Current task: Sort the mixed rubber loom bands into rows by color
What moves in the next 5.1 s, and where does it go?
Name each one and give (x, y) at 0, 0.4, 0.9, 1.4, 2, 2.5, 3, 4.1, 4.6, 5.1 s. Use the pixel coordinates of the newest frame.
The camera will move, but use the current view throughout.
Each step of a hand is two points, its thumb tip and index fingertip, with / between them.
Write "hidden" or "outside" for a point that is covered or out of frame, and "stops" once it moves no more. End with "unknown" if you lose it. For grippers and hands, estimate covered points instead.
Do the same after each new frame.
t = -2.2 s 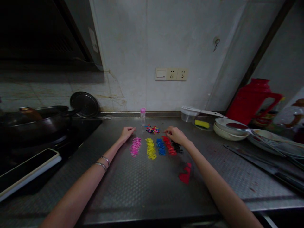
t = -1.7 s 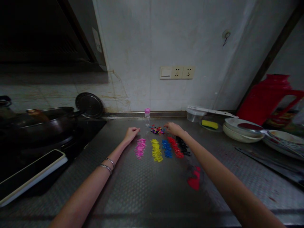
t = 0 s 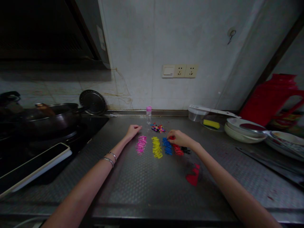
yellow loom band: hidden hidden hidden (159, 129) (161, 134) (160, 138) hidden hidden hidden hidden
blue loom band: hidden hidden hidden hidden hidden hidden hidden (166, 126) (167, 134) (170, 145)
left hand: (142, 127)/(141, 130) (149, 129)/(150, 129) (158, 130)/(159, 130) (159, 129)/(160, 130) (161, 134)/(162, 134) (160, 136)/(161, 136) (142, 128)/(143, 128) stops
right hand: (170, 140)/(167, 140) (174, 137)/(171, 137) (174, 137)/(172, 138) (175, 137)/(172, 138) (175, 136)/(173, 137) (176, 137)/(173, 137) (173, 133)/(171, 133) (168, 126)/(167, 126) (169, 134)/(168, 134) (171, 146)/(169, 145)

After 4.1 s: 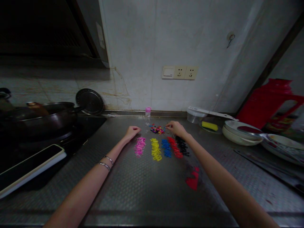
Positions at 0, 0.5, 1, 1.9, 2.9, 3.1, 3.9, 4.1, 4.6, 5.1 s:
blue loom band: (165, 127) (166, 136) (169, 147) hidden hidden hidden hidden hidden hidden hidden
small loom band: hidden hidden hidden hidden (150, 128) (151, 127) (158, 134) hidden hidden hidden
left hand: (140, 130)/(141, 130) (140, 130)/(141, 131) (140, 131)/(141, 131) (148, 128)/(149, 128) (150, 126)/(149, 128) (150, 126)/(150, 127) (158, 134)/(159, 135) (150, 128)/(148, 131) (145, 127)/(144, 131) (146, 128)/(145, 132)
right hand: (167, 128)/(166, 127) (168, 136)/(167, 136) (170, 148)/(168, 148) (173, 145)/(170, 144) (175, 145)/(171, 145) (175, 144)/(171, 144) (178, 142)/(174, 142) (178, 142)/(175, 141) (175, 133)/(171, 133) (167, 131)/(164, 130)

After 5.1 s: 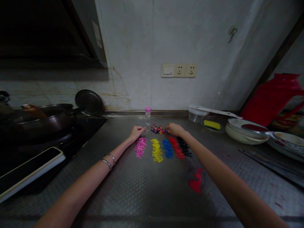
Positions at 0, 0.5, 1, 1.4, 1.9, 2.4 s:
red loom band: hidden (165, 129) (167, 134) (166, 138) (169, 138) hidden
left hand: (146, 128)/(145, 132) (146, 128)/(145, 132) (146, 128)/(145, 132) (146, 128)/(145, 132) (146, 130)/(147, 131) (154, 130)/(156, 129)
right hand: (168, 130)/(165, 129) (167, 129)/(166, 130) (169, 137)/(168, 137) (169, 141)/(166, 140) (172, 139)/(169, 138) (171, 139)/(169, 139)

